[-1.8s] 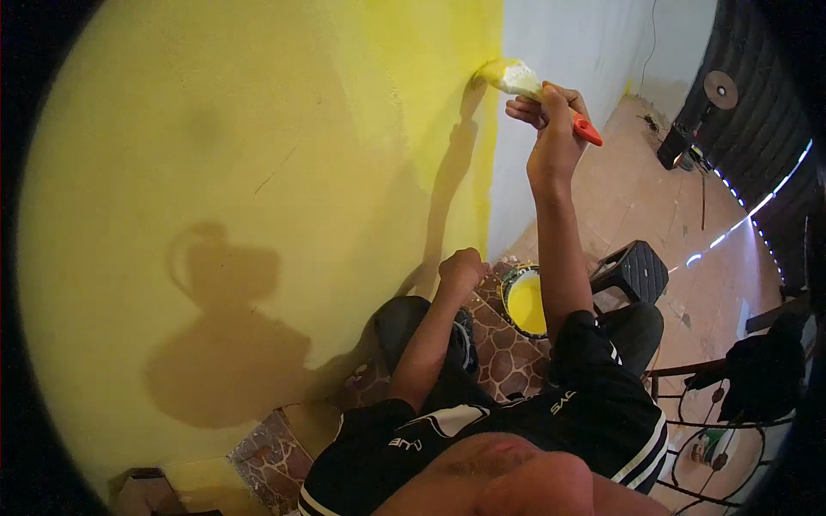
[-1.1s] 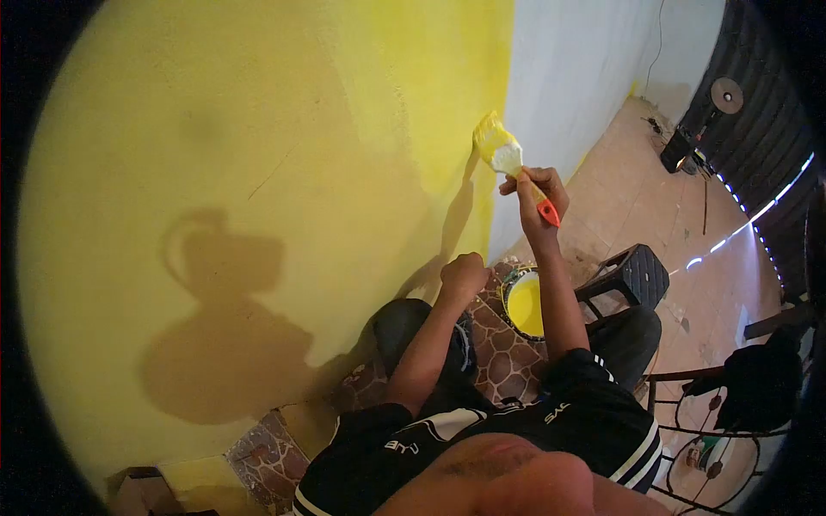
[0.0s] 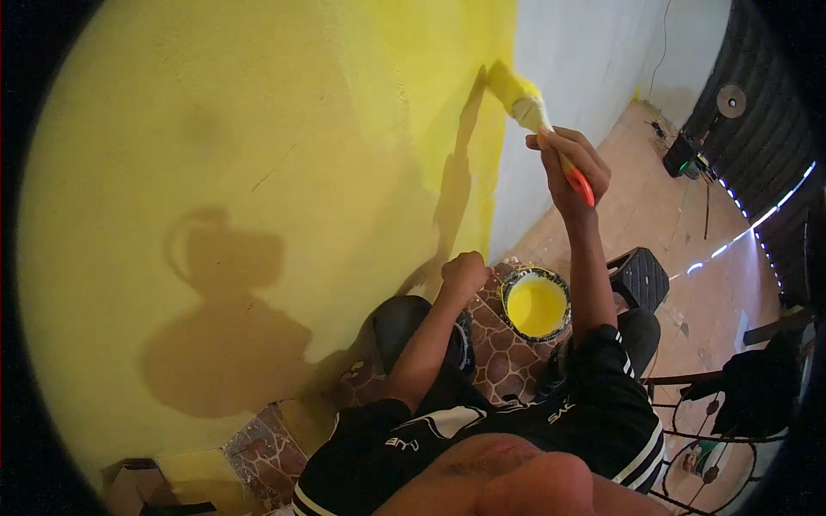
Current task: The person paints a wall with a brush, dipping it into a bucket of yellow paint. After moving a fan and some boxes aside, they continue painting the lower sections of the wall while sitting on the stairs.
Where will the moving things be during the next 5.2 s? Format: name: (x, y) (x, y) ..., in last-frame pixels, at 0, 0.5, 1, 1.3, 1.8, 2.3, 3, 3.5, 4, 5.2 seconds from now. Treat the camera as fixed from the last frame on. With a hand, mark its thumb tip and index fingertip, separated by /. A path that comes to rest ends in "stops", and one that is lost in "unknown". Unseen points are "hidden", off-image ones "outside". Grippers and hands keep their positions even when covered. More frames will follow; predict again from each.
paintbrush with orange-tipped handle: (538, 125) (512, 174) (517, 200) (518, 156) (530, 129) (524, 187) (536, 123) (532, 131) (519, 190) (516, 111)
right hand: (540, 141)/(542, 128) (516, 191)/(516, 183) (524, 212)/(524, 205) (519, 163)/(517, 151) (533, 149)/(533, 138) (530, 197)/(528, 183) (542, 124)/(537, 112) (546, 140)/(541, 124) (529, 195)/(523, 185) (532, 116)/(521, 106)

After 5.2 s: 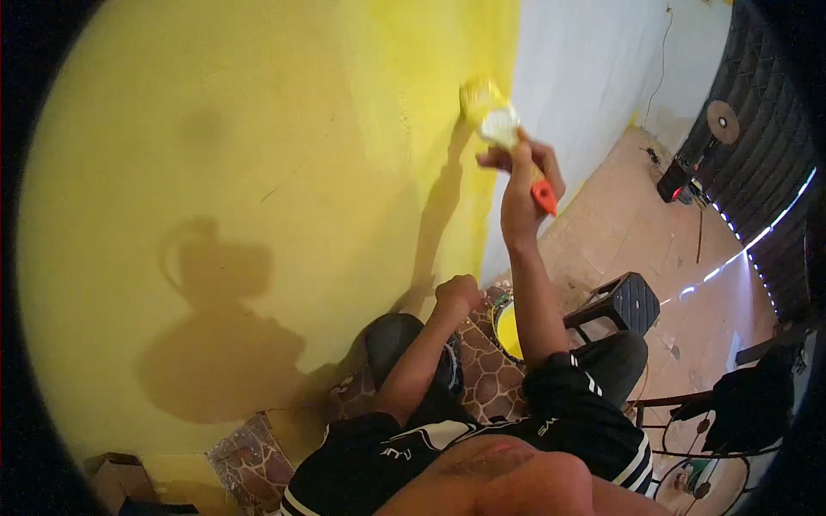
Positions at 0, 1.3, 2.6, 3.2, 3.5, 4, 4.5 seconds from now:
paintbrush with orange-tipped handle: (510, 139) (515, 155) (508, 122) (528, 110) (533, 81) (511, 94) (491, 234)
right hand: (524, 145)/(515, 135) (527, 163)/(522, 155) (518, 137)/(514, 125) (533, 118)/(524, 105) (531, 80)/(523, 63) (517, 101)/(511, 93) (495, 244)/(493, 240)

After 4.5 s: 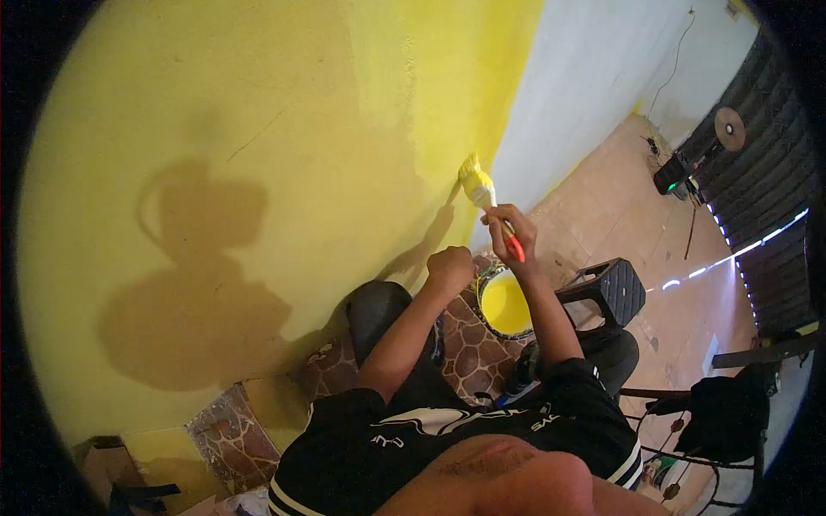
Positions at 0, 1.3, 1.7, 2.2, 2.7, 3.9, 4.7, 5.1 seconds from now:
paintbrush with orange-tipped handle: (489, 205) (485, 210) (494, 218) (514, 176) (485, 210) (491, 257) (505, 196) (512, 183)
left hand: (474, 268)/(460, 266) (468, 271)/(465, 270) (475, 268)/(465, 267) (474, 269)/(465, 268) (475, 266)/(472, 269) (470, 273)/(464, 272) (459, 276)/(452, 274) (467, 277)/(457, 273)
right hand: (492, 217)/(491, 212) (493, 214)/(487, 208) (501, 213)/(493, 209) (529, 177)/(518, 171) (489, 213)/(483, 210) (494, 256)/(488, 260) (511, 189)/(509, 199) (522, 185)/(522, 193)

